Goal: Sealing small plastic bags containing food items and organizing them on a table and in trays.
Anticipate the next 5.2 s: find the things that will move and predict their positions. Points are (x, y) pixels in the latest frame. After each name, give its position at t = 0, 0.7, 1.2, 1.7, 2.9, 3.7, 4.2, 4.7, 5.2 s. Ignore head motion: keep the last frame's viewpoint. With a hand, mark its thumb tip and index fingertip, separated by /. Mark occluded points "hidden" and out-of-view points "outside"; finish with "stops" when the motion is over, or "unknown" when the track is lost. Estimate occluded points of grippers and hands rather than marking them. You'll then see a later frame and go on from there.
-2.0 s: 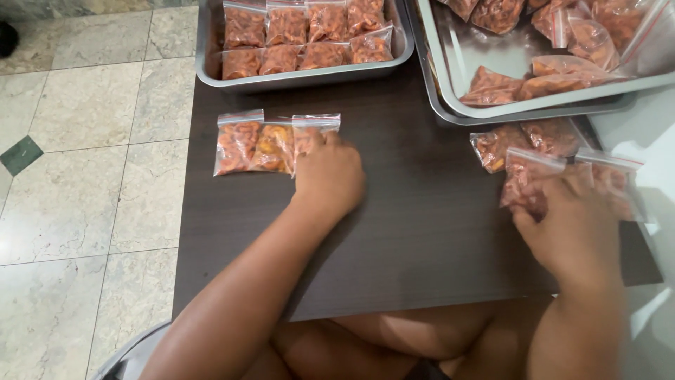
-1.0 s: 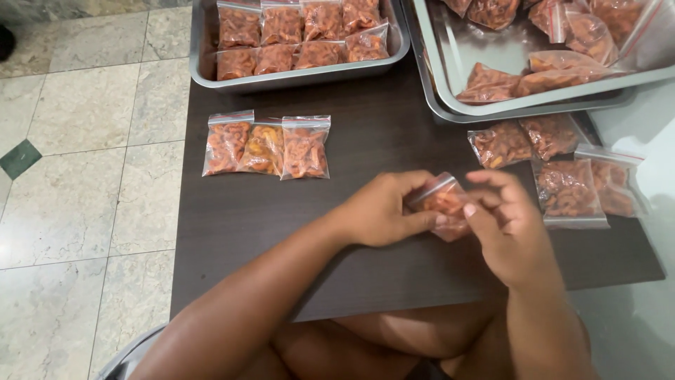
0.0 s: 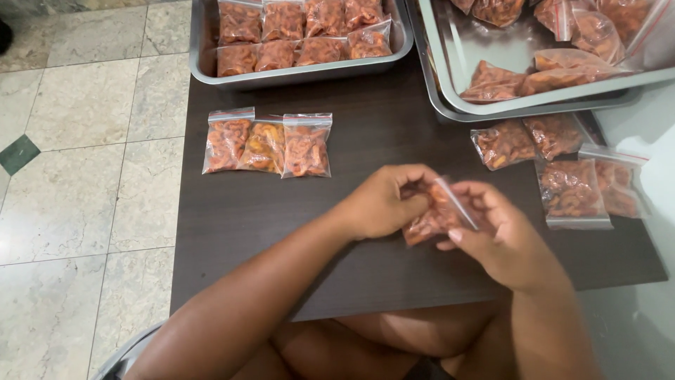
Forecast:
small zip bag of orange snacks: (435, 213) (452, 221) (446, 238) (435, 224) (442, 222) (488, 184) (459, 217) (450, 216) (507, 186)
left hand: (423, 207)/(439, 196) (435, 214)/(443, 197) (435, 219)/(447, 195) (430, 206)/(443, 187) (433, 188)/(433, 192) (423, 218)/(425, 208) (438, 194)/(433, 199) (436, 189)/(433, 195) (437, 189)/(431, 203)
right hand: (459, 237)/(452, 188) (471, 224)/(472, 206) (465, 230)/(465, 211) (463, 223)/(461, 205) (467, 217)/(475, 210) (522, 191)/(537, 189) (479, 219)/(464, 180) (460, 214)/(456, 202) (514, 186)/(508, 175)

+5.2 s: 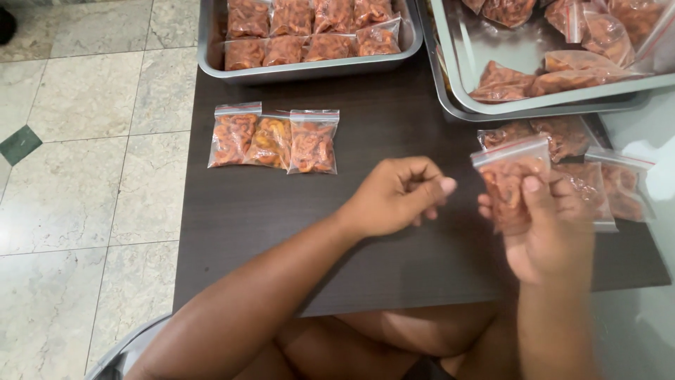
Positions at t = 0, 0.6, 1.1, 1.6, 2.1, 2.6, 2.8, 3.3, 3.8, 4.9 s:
small zip bag of orange snacks: (514, 185) (459, 204) (442, 181) (355, 133) (367, 129) stops
small zip bag of orange snacks: (585, 192) (585, 192) (585, 192) (562, 201) (553, 204) (520, 214) (495, 213) (486, 230) (469, 214) (469, 212)
left hand: (442, 187)/(436, 202) (446, 199)/(446, 141) (438, 223)/(451, 194) (364, 156)/(361, 140) (347, 149)/(331, 138) (375, 145)/(359, 129) (427, 214)/(450, 157) (448, 218)/(450, 197) (446, 209)/(448, 189) (446, 216)/(452, 194)
right hand: (520, 186)/(514, 174) (482, 199)/(478, 201) (560, 192)/(571, 169) (563, 221)/(591, 210) (531, 237)/(546, 218) (469, 238)/(495, 202) (467, 230)/(472, 212) (468, 206)/(467, 200) (479, 199)/(475, 192) (466, 234)/(480, 209)

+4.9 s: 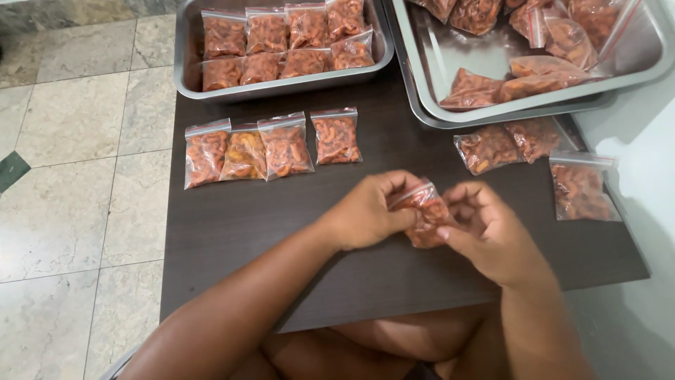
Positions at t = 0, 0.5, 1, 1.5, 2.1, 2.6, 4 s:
small zip bag of orange snacks: (423, 214) (436, 228) (442, 226) (433, 225) (433, 212) (420, 233) (429, 192)
left hand: (420, 219)/(425, 197) (432, 230)/(434, 211) (425, 231)/(430, 214) (416, 224)/(423, 209) (421, 218)/(422, 206) (421, 215)/(427, 210) (391, 179)/(394, 169)
right hand: (441, 236)/(454, 211) (447, 225)/(446, 212) (443, 219)/(453, 194) (441, 221)/(445, 204) (451, 206)/(447, 200) (443, 217)/(440, 220) (440, 218)/(443, 203)

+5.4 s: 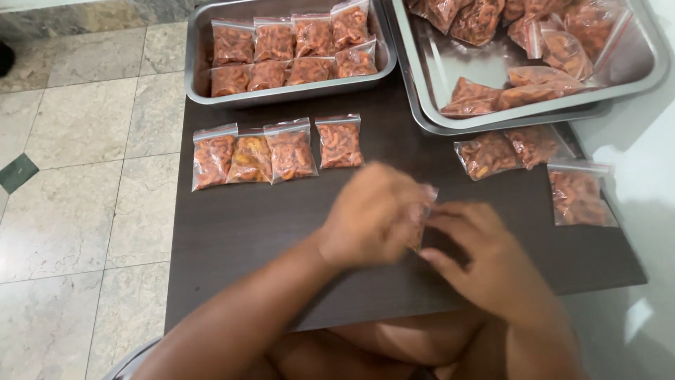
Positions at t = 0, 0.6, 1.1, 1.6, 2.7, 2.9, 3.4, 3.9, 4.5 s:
small zip bag of orange snacks: (421, 218) (265, 236) (273, 237) stops
small zip bag of orange snacks: (486, 155) (486, 155) (482, 155) (434, 227) (445, 241) (454, 241) (442, 229) (441, 225) (447, 226)
right hand: (428, 258)/(426, 225) (281, 302)/(271, 246) (463, 225)/(480, 174) (432, 259)/(430, 218) (479, 203)/(465, 187) (465, 220)/(464, 214) (463, 225)/(463, 209) (467, 229)/(477, 222) (468, 223)/(471, 195)

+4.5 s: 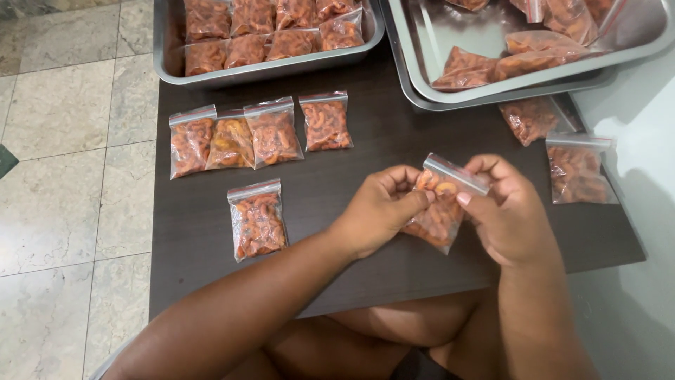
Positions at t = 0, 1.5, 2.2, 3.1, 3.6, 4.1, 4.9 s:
small zip bag of orange snacks: (443, 204) (440, 207) (446, 218) (441, 220) (446, 236) (441, 194) (436, 165)
left hand: (427, 198)/(432, 190) (428, 187)/(430, 176) (431, 205)/(438, 196) (428, 188)/(432, 187) (441, 212)/(434, 218) (430, 175)/(430, 214) (393, 158)/(398, 165)
right hand: (465, 200)/(468, 170) (460, 205)/(453, 185) (462, 211)/(455, 173) (454, 212)/(450, 199) (455, 200)/(448, 200) (413, 229)/(434, 174) (475, 186)/(485, 148)

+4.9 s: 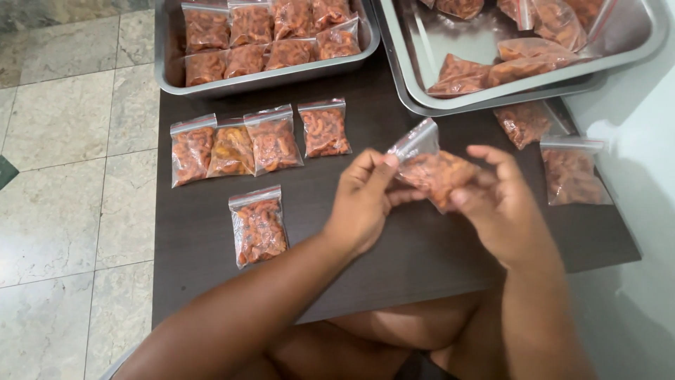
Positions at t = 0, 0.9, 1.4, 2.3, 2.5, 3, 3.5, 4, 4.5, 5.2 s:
small zip bag of orange snacks: (432, 169) (392, 195) (308, 216) stops
small zip bag of orange snacks: (574, 172) (574, 172) (574, 172) (452, 208) (448, 212) (440, 202) (455, 193) (456, 207) (457, 194) (447, 224)
left hand: (390, 162)/(395, 169) (469, 367)/(471, 361) outside/(467, 375) (447, 219)/(435, 210) (444, 212)/(438, 200) (435, 198)/(431, 199) (427, 199)/(426, 177) (437, 213)/(442, 191) (428, 202)/(429, 175) (444, 208)/(443, 194)
right hand: (471, 188)/(480, 152) (411, 233)/(400, 212) (497, 197)/(524, 151) (467, 216)/(461, 187) (462, 216)/(455, 201) (470, 198)/(471, 188) (479, 199)/(478, 176) (470, 202)/(470, 185) (485, 206)/(485, 177) (469, 212)/(465, 196)

